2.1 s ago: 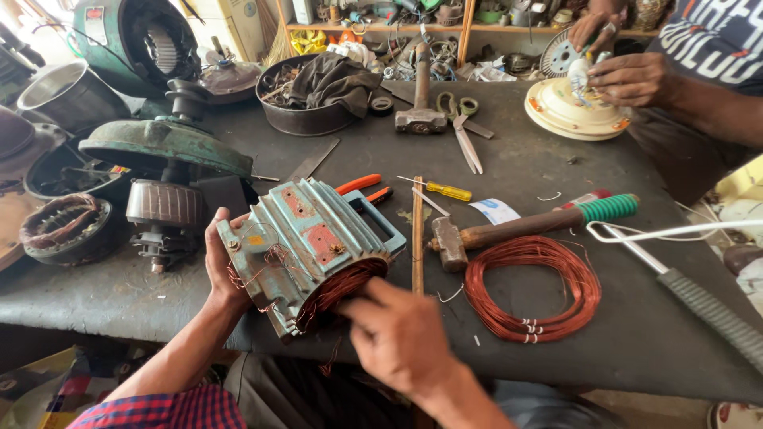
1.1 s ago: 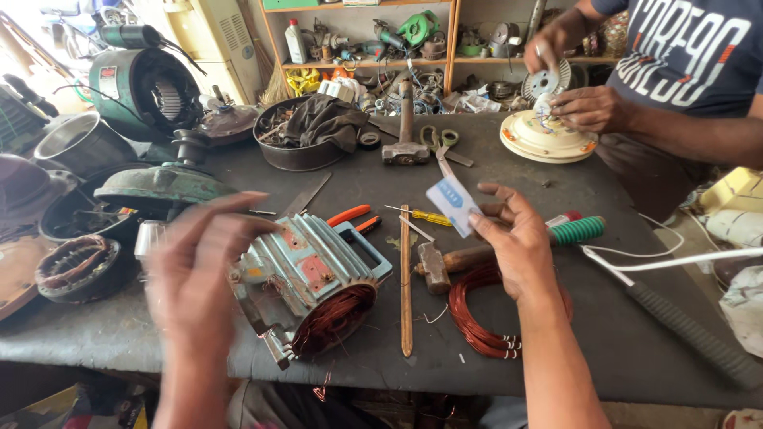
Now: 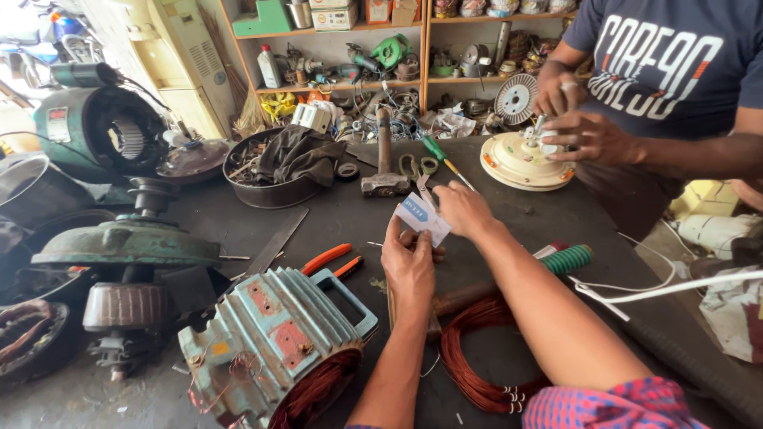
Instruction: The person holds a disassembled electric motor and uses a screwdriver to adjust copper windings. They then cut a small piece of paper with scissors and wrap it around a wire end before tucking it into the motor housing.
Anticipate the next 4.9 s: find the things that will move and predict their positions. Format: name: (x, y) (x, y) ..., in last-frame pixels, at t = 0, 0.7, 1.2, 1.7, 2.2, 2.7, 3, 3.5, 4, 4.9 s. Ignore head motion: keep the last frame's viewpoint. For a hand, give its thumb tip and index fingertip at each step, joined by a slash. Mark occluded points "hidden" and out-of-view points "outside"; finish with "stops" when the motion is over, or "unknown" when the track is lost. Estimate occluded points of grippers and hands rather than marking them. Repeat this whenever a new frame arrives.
white and blue paper card: (422, 219) (425, 216) (422, 217) (430, 208) (410, 211) (413, 208) (415, 207) (419, 206) stops
green-handled scissors: (421, 179) (504, 207) (496, 211) (488, 187) (503, 231) (497, 249) (496, 250) (495, 247) stops
left hand: (427, 232)/(406, 206) (434, 232)/(392, 207) (434, 231)/(387, 208) (435, 225)/(409, 207) (425, 224)/(393, 211) (429, 220)/(394, 206) (431, 218)/(402, 206) (432, 219)/(404, 207) (436, 218)/(398, 206) (433, 218)/(395, 201)
right hand: (425, 202)/(430, 185) (485, 161)/(494, 146) (508, 234)/(496, 215) (503, 216)/(500, 175) (517, 258)/(487, 241) (500, 275)/(485, 249) (496, 278)/(480, 249) (496, 277)/(484, 243) (498, 273)/(487, 238) (495, 270)/(484, 242)

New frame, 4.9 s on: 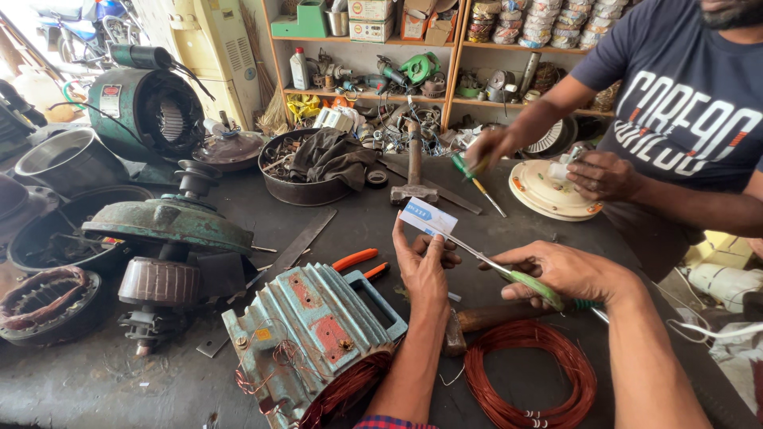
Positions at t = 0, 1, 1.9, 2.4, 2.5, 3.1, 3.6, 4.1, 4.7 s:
white and blue paper card: (428, 218) (427, 220) (425, 218) (430, 217) (430, 217) (417, 240) stops
green-handled scissors: (498, 267) (498, 265) (490, 264) (481, 258) (483, 258) (483, 259) (487, 207) (490, 206) (522, 253)
narrow white paper strip: hidden hidden hidden hidden hidden (430, 226) (467, 232) (470, 229) (453, 230)
left hand: (439, 235)/(403, 215) (439, 235)/(401, 216) (436, 235)/(397, 215) (442, 238)/(402, 214) (442, 237)/(402, 215) (449, 240)/(411, 220) (474, 259)/(451, 210) (468, 245)/(446, 208) (446, 239)/(415, 206)
right hand: (497, 295)/(488, 266) (497, 285)/(489, 267) (490, 284)/(472, 269) (484, 281)/(468, 266) (488, 281)/(468, 267) (480, 282)/(468, 268) (480, 235)/(471, 208) (475, 236)/(474, 206) (528, 289)/(509, 266)

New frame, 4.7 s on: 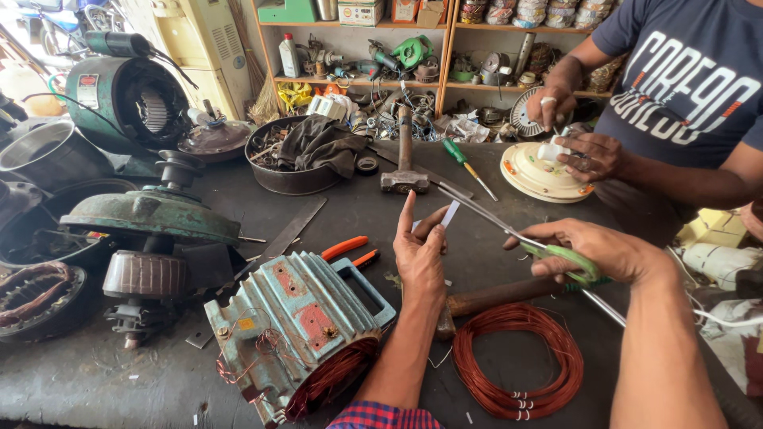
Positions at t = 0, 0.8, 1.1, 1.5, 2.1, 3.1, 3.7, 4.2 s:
green-handled scissors: (517, 236) (513, 235) (512, 234) (512, 229) (483, 244) (430, 228) stops
narrow white paper strip: (449, 216) (449, 214) (449, 214) (445, 215) (459, 213) (438, 259) outside (281, 425)
left hand: (442, 225)/(412, 192) (441, 225)/(400, 195) (440, 225)/(398, 196) (437, 225)/(397, 197) (449, 225)/(415, 195) (444, 264)/(404, 207) outside/(275, 372) outside/(260, 368)
right hand: (525, 272)/(507, 250) (525, 277)/(504, 245) (523, 276)/(504, 246) (514, 260)/(502, 241) (503, 261)/(474, 213) (461, 252)/(445, 243) outside/(301, 420) (304, 422)/(301, 409)

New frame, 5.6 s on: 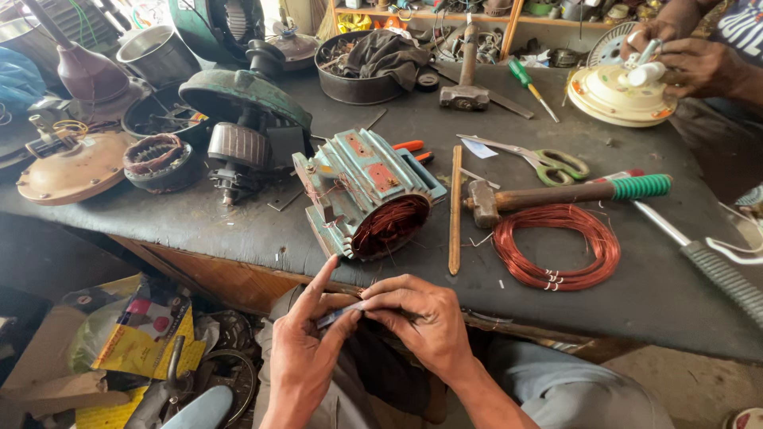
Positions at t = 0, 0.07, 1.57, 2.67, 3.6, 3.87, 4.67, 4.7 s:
narrow white paper strip: (342, 313) (341, 312) (349, 315) (338, 317) (350, 312) (356, 315) (365, 315) (365, 315)
left hand: (358, 315)/(333, 257) (356, 316)/(333, 258) (364, 314)/(336, 254) (358, 319)/(328, 259) (362, 317)/(313, 252) (358, 319)/(314, 257) (359, 317)/(333, 267) (359, 317)/(333, 266)

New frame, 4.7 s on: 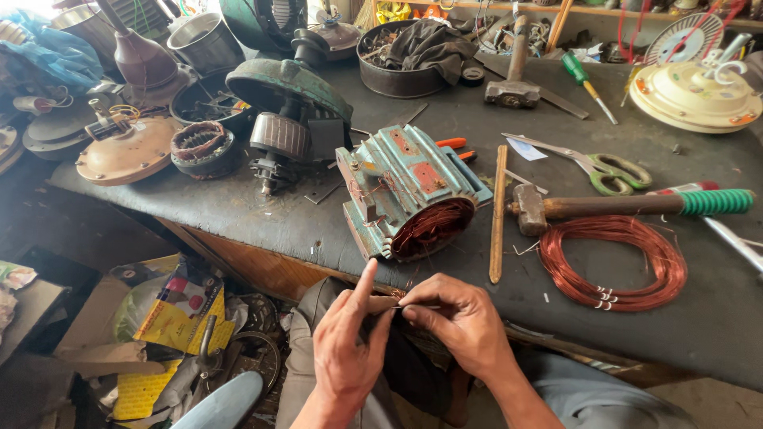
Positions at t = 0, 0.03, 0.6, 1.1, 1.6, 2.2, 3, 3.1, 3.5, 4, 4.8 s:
narrow white paper strip: (397, 307) (398, 307) (402, 306) (400, 307) (394, 302) (396, 311) (401, 310) (400, 312) (406, 313) (408, 310) (433, 290)
left hand: (391, 309)/(369, 258) (391, 309)/(369, 257) (397, 311)/(371, 252) (395, 305)/(370, 255) (398, 308)/(372, 249) (398, 316)/(372, 249) (398, 317)/(386, 250) (396, 318)/(382, 249) (397, 315)/(384, 258) (396, 315)/(376, 249) (402, 288)/(399, 197)
right hand: (406, 313)/(405, 303) (407, 313)/(405, 303) (410, 315)/(406, 296) (405, 313)/(404, 296) (409, 311)/(413, 297) (407, 318)/(407, 307) (414, 315)/(414, 301) (414, 318)/(415, 302) (412, 318)/(416, 305) (411, 317)/(414, 299) (421, 291)/(423, 281)

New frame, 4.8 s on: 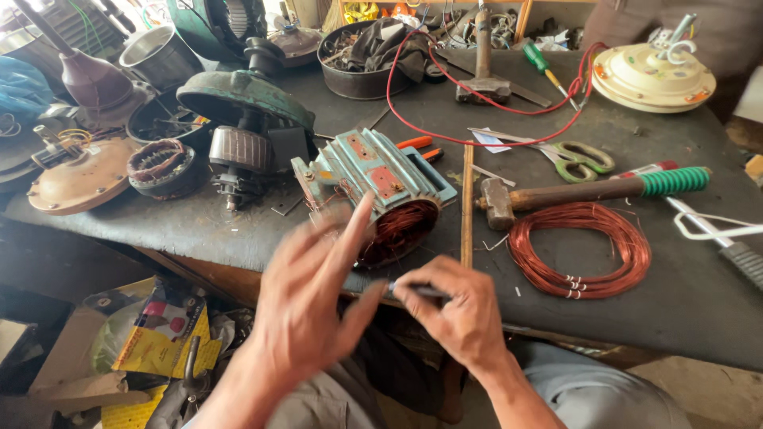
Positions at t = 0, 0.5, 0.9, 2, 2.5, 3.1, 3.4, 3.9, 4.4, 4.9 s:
light blue finned motor housing with copper windings: (374, 195) (373, 207) (371, 206) (355, 190) stops
narrow white paper strip: (411, 290) (434, 233) (453, 186) (423, 253) (410, 249) (408, 246) (409, 249) (411, 253) stops
left hand: (377, 291)/(362, 201) (414, 220)/(388, 125) (389, 219)/(358, 97) (361, 225)/(277, 114) (371, 226)/(286, 120) (370, 226)/(285, 123) stops
right hand: (399, 291)/(400, 281) (470, 201)/(458, 193) (456, 160)/(444, 157) (403, 246)/(412, 236) (399, 244)/(410, 240) (396, 242)/(407, 240) (397, 244)/(410, 243) (398, 242)/(410, 242) (398, 241)/(410, 241) (397, 247)/(408, 241)

